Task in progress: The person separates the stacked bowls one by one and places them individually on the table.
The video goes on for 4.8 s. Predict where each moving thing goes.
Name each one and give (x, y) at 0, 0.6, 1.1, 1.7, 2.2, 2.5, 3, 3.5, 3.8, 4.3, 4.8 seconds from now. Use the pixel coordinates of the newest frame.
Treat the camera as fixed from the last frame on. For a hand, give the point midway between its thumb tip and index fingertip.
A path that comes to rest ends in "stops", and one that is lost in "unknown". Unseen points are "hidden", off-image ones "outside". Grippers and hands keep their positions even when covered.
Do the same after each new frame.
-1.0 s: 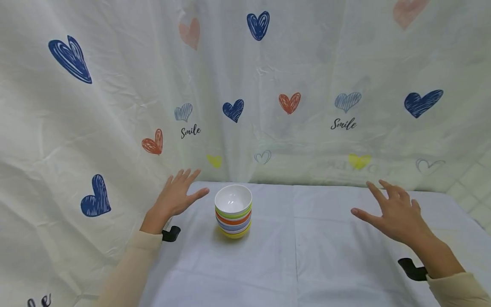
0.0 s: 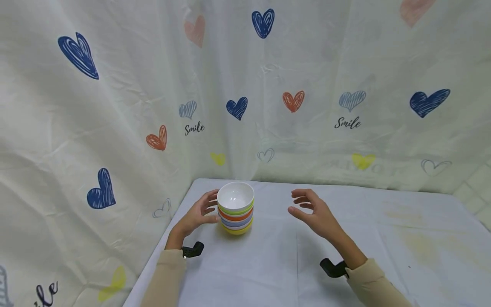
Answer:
white bowl: (236, 197) (236, 197) (236, 197) (235, 197) (236, 197) (236, 196) (236, 194) (247, 186) (263, 183) (296, 189) (323, 197)
left hand: (226, 204) (236, 216) (239, 220) stops
right hand: (297, 201) (263, 196) (252, 194) (246, 195) (245, 195) (244, 196) (243, 194) (255, 186) (271, 184) (305, 190) (331, 198)

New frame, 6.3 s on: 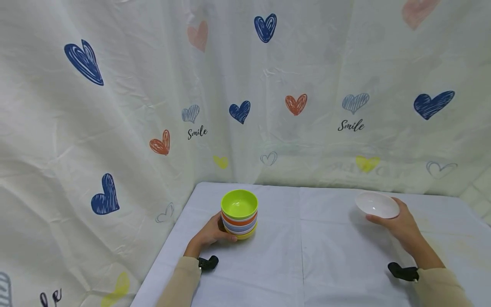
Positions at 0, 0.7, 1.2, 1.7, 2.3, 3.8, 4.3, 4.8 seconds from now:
white bowl: (377, 207) (388, 210) (391, 210) (392, 209) (394, 209) stops
right hand: (388, 207) (401, 210) (404, 211) (406, 211) (408, 211) stops

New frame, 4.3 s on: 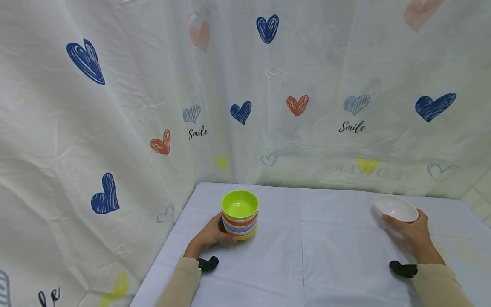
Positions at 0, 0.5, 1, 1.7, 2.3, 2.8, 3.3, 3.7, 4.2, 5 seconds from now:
right hand: (410, 212) (412, 213) (423, 206) (325, 186) (271, 197) (254, 203) (249, 203) stops

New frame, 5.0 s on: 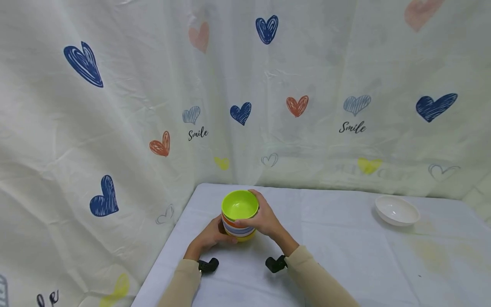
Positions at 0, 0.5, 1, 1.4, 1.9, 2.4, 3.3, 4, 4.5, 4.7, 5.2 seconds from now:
lime green bowl: (240, 206) (242, 202) (249, 198) (260, 197) (279, 199) (294, 197) (322, 195) (337, 197) (346, 200) (348, 203) (349, 208)
right hand: (247, 205) (248, 201) (256, 199) (267, 199) (285, 200) (302, 198) (331, 195) (346, 197) (353, 201) (356, 204) (358, 209)

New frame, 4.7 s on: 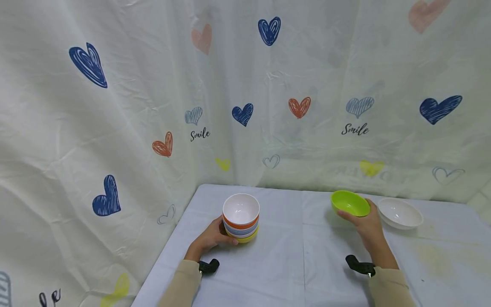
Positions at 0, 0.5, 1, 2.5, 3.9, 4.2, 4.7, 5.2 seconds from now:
right hand: (358, 206) (360, 211) (361, 212) (362, 209) (363, 211) (363, 211) (371, 211) (359, 198)

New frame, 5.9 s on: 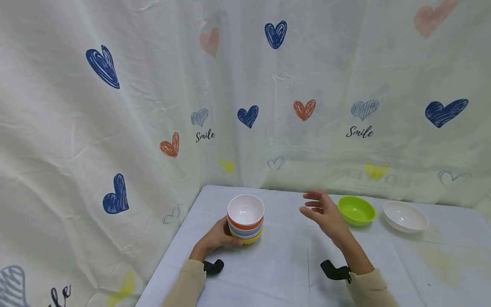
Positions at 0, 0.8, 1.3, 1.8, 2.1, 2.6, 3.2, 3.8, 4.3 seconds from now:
white bowl: (246, 210) (246, 210) (246, 210) (246, 209) (246, 210) (246, 210) (249, 205) (268, 199) (287, 200)
right hand: (310, 200) (265, 207) (257, 209) (254, 210) (253, 210) (253, 210) (256, 205) (274, 200) (294, 201)

